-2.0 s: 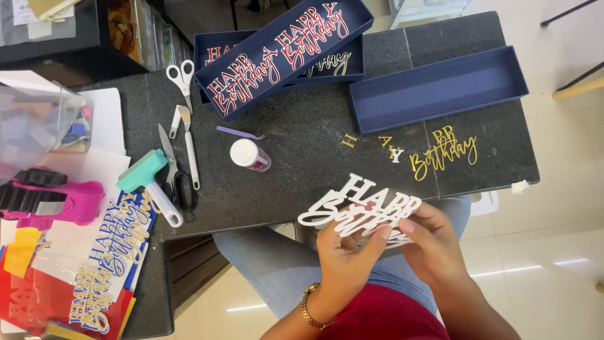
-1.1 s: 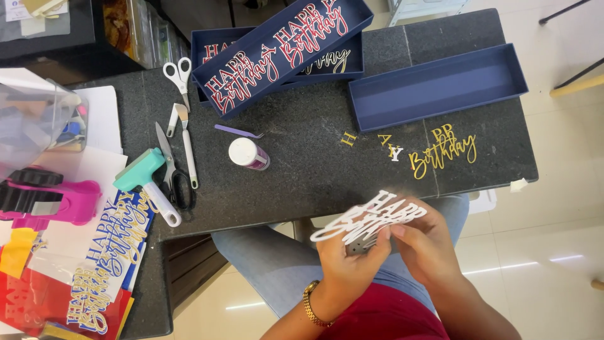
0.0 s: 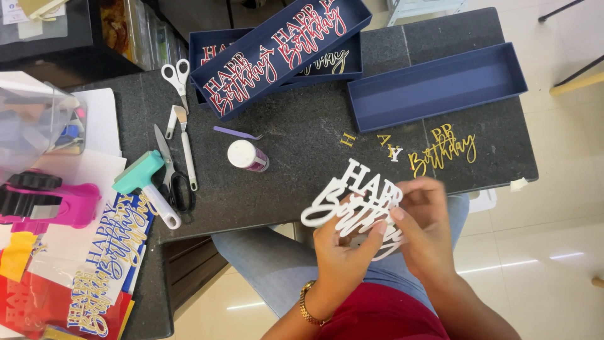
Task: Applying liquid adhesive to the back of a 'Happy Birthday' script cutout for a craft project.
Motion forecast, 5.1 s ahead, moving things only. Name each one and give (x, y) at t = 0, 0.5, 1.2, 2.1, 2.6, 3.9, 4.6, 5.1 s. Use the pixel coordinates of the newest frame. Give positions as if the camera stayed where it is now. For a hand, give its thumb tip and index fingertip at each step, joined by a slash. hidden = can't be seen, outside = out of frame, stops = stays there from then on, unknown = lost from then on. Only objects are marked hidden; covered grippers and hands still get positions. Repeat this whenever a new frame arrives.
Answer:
white Happy Birthday cutout: (357, 206) (357, 211) (360, 206) (325, 202) (327, 187) (324, 185) (317, 192) (317, 192)
gold Birthday cutout with white back: (442, 152) (442, 152) (442, 152) (442, 152) (442, 152) (453, 154) (369, 194) (362, 252)
left hand: (381, 225)/(365, 197) (375, 226)/(368, 211) (372, 226)/(361, 210) (343, 213)/(330, 196) (311, 226)/(280, 212) (361, 224)/(340, 192) (381, 238)/(357, 190) (378, 249)/(334, 199)
right hand: (393, 210)/(408, 190) (389, 215)/(390, 212) (398, 212)/(398, 216) (370, 212)/(372, 208) (361, 195)/(359, 193) (476, 150)/(485, 151) (394, 196)/(403, 196) (398, 239)/(414, 233)

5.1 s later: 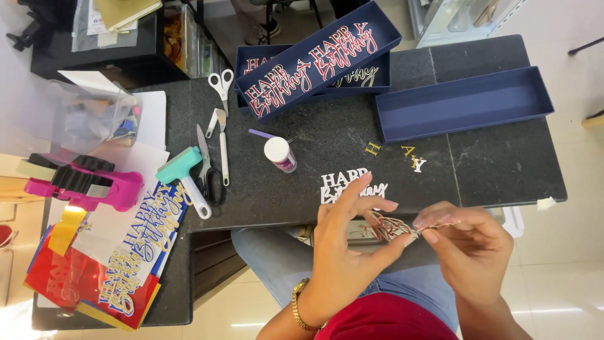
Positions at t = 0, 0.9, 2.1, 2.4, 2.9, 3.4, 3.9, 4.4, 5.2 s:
gold Birthday cutout with white back: (398, 228) (380, 234) (343, 244) (348, 233) (346, 235) (349, 234) (315, 229) (276, 196) (276, 196)
purple tacky glue bottle: (280, 155) (280, 155) (280, 155) (280, 155) (280, 155) (280, 155) (280, 155) (290, 156) (300, 158)
left hand: (410, 234)/(373, 181) (399, 238)/(395, 200) (380, 238)/(376, 198) (387, 235)/(380, 200) (386, 230)/(373, 196) (385, 234)/(373, 195) (352, 224)/(336, 190) (277, 179)/(268, 175) (277, 179)/(265, 177)
right hand: (427, 233)/(444, 226) (421, 225)/(407, 228) (385, 227)/(386, 229) (385, 233)/(387, 234) (386, 224)/(390, 230) (391, 222)/(398, 233) (372, 221)/(374, 222) (284, 177)/(285, 146) (283, 172)/(289, 150)

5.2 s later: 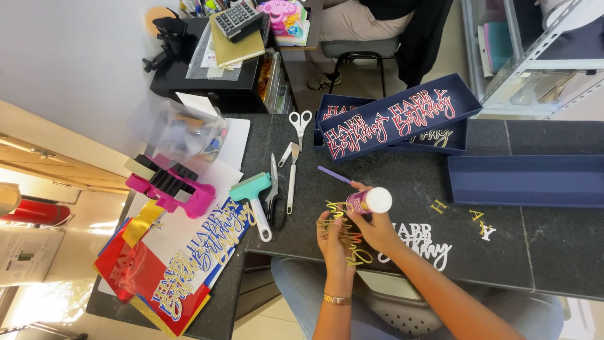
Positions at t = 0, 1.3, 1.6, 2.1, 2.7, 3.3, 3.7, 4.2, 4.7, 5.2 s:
gold Birthday cutout with white back: (345, 233) (486, 334) (484, 331) (485, 326) (487, 328) (490, 326) (450, 308) (372, 284) (293, 298) (309, 281)
purple tacky glue bottle: (368, 201) outside outside outside outside outside outside (452, 198) (371, 190) (367, 197)
left hand: (339, 216)/(326, 212) (473, 332)/(469, 314) (468, 327)/(468, 311) (467, 323)/(474, 309) (468, 334)/(476, 311) outside/(483, 309) (470, 304)/(441, 265) (388, 279)/(359, 229) (296, 282)/(268, 256) (314, 267)/(280, 237)
right hand: (347, 211)/(357, 192) outside outside outside outside outside outside (418, 198)/(434, 189) (354, 203)/(367, 190) (350, 210)/(363, 200)

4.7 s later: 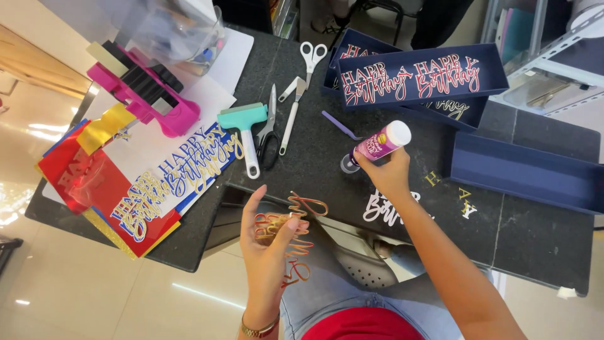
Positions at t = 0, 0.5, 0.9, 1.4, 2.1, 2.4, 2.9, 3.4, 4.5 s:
gold Birthday cutout with white back: (288, 234) (308, 220) (305, 219) (356, 208) (468, 247) (486, 253) (485, 255) (477, 253) (480, 249)
purple tacky glue bottle: (379, 144) (372, 151) (369, 151) (363, 156) stops
left hand: (295, 219)/(265, 187) (319, 207)/(282, 170) (316, 207)/(280, 171) (380, 211)/(335, 142) (500, 262)/(486, 171) (532, 269)/(519, 184) (534, 273)/(520, 187) (521, 264)/(507, 192) (498, 252)/(495, 254)
right hand: (358, 155)/(373, 144) (351, 161)/(366, 154) (351, 164)/(366, 152) (403, 170)/(441, 149) (487, 251)/(491, 249) (510, 256)/(505, 252) (567, 269)/(536, 241) (565, 267)/(545, 284) (494, 256)/(494, 254)

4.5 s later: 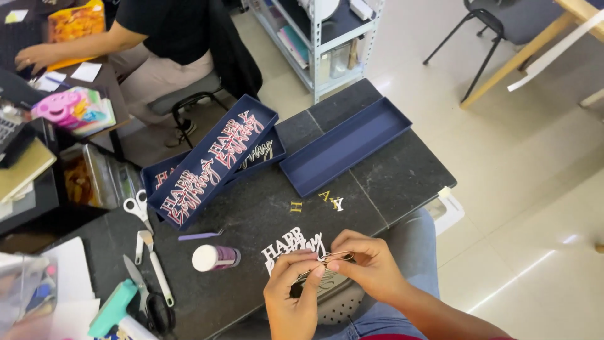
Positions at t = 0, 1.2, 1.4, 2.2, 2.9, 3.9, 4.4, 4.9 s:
gold Birthday cutout with white back: (321, 263) (368, 215) (392, 192) (382, 202) (385, 198) (380, 196) stops
purple tacky glue bottle: (216, 258) (216, 258) (216, 258) (216, 259) (209, 262) (396, 212) (453, 197) (474, 196)
left hand: (320, 264)/(324, 265) (300, 264)/(282, 235) (258, 280)/(253, 265) (235, 245)/(200, 255) (231, 251)/(200, 260) (242, 273)/(245, 262) (213, 252)/(203, 250) (222, 256)/(209, 256)
right hand: (328, 264)/(327, 262) (380, 206)/(382, 206) (401, 189)/(400, 191) (371, 216)/(367, 211) (369, 222)/(367, 216) (417, 195)/(394, 195) (460, 187)/(441, 195) (472, 187)/(464, 191)

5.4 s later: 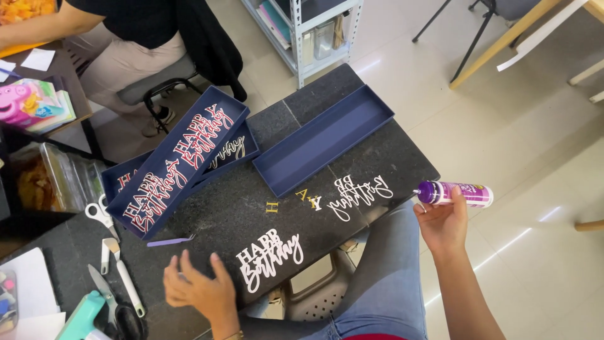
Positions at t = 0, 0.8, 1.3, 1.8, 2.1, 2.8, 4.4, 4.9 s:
gold Birthday cutout with white back: (359, 195) (355, 194) (355, 202) (359, 208) (364, 212) (379, 259) (302, 299) (301, 286)
purple tacky glue bottle: (455, 195) (419, 168) (443, 172) (419, 238) (424, 240) (453, 244) hidden hidden
left hand: (211, 254)/(184, 253) (381, 219)/(379, 189) (377, 213)/(381, 206) (383, 217)/(383, 216) (379, 228)/(386, 219) (341, 275)/(389, 227) (263, 333)/(278, 244) (277, 252)/(309, 232)
right hand: (452, 186)/(447, 193) (399, 172)/(411, 163) (442, 171)/(437, 164) (428, 231)/(393, 218) (427, 234)/(395, 223) (457, 255)/(415, 228) unknown

